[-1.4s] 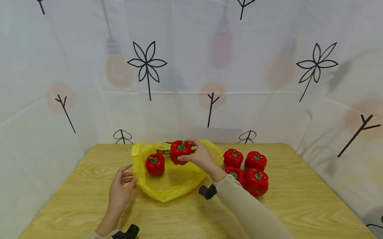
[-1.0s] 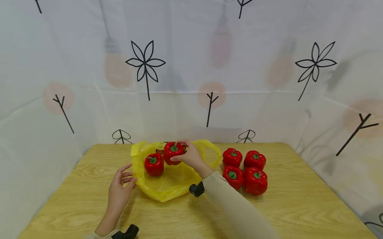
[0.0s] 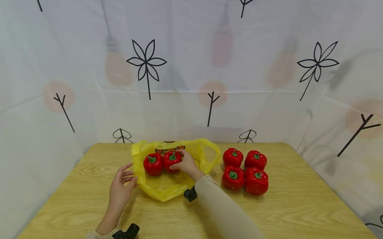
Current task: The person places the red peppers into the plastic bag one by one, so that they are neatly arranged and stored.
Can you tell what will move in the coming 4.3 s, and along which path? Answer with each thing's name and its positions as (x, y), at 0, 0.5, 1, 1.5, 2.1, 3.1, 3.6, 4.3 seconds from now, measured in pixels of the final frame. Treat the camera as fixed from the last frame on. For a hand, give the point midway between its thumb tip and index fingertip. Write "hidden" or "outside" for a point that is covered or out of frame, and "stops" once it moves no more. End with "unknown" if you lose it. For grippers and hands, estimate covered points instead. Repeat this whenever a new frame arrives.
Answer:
right hand: (177, 159) (180, 155) (179, 153) (179, 154) (188, 158) (212, 167) (225, 168) (246, 169)

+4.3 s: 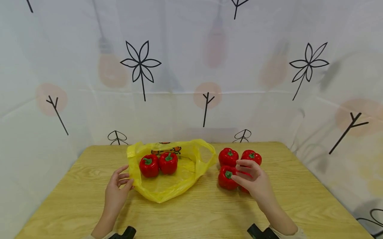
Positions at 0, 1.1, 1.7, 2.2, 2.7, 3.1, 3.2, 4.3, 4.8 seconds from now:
red bell pepper: (243, 185) (243, 185) (250, 180) (250, 180) (250, 180) (251, 178) (252, 177) (250, 169) (245, 167)
right hand: (241, 169) (263, 173) (263, 175) (262, 177) (262, 176) (263, 174) (264, 173) (263, 163) (258, 161)

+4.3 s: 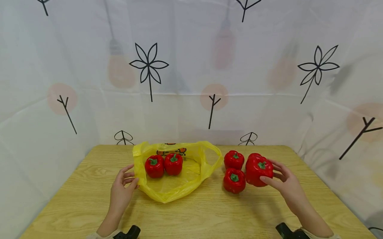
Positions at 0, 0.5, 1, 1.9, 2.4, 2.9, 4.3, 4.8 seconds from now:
red bell pepper: (259, 171) (253, 169) (248, 167) (233, 163) (223, 164) (213, 164) (193, 159) (192, 161)
right hand: (270, 167) (265, 165) (258, 163) (244, 160) (233, 161) (223, 161) (201, 156) (199, 158)

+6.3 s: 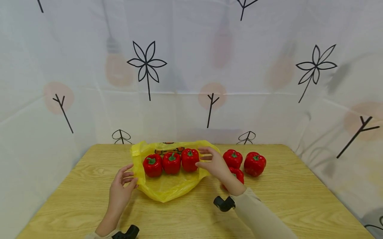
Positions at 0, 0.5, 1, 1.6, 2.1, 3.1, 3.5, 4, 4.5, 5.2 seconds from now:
right hand: (202, 156) (211, 164) (219, 170) (231, 173) (241, 173) (260, 173) (266, 171) (270, 169) (271, 169) (268, 164)

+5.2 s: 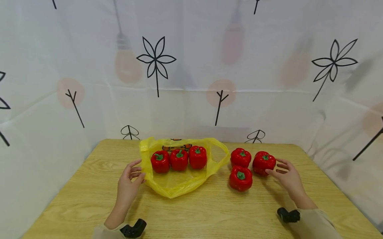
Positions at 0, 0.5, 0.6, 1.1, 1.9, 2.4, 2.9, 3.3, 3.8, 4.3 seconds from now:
red bell pepper: (264, 163) (265, 163) (264, 163) (265, 164) (266, 163) (265, 160) (266, 158) (262, 157) (255, 157) (244, 157)
right hand: (278, 164) (276, 162) (276, 162) (277, 163) (278, 163) (278, 158) (278, 156) (275, 155) (268, 154) (256, 155)

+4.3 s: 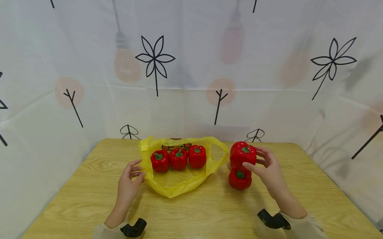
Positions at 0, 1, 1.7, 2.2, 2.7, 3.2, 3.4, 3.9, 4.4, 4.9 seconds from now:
red bell pepper: (243, 156) (217, 162) (197, 168) (182, 171) (173, 172) (164, 173) stops
right hand: (256, 154) (228, 160) (207, 165) (192, 169) (182, 170) (173, 171) (171, 172) (171, 174) (175, 173) (182, 173)

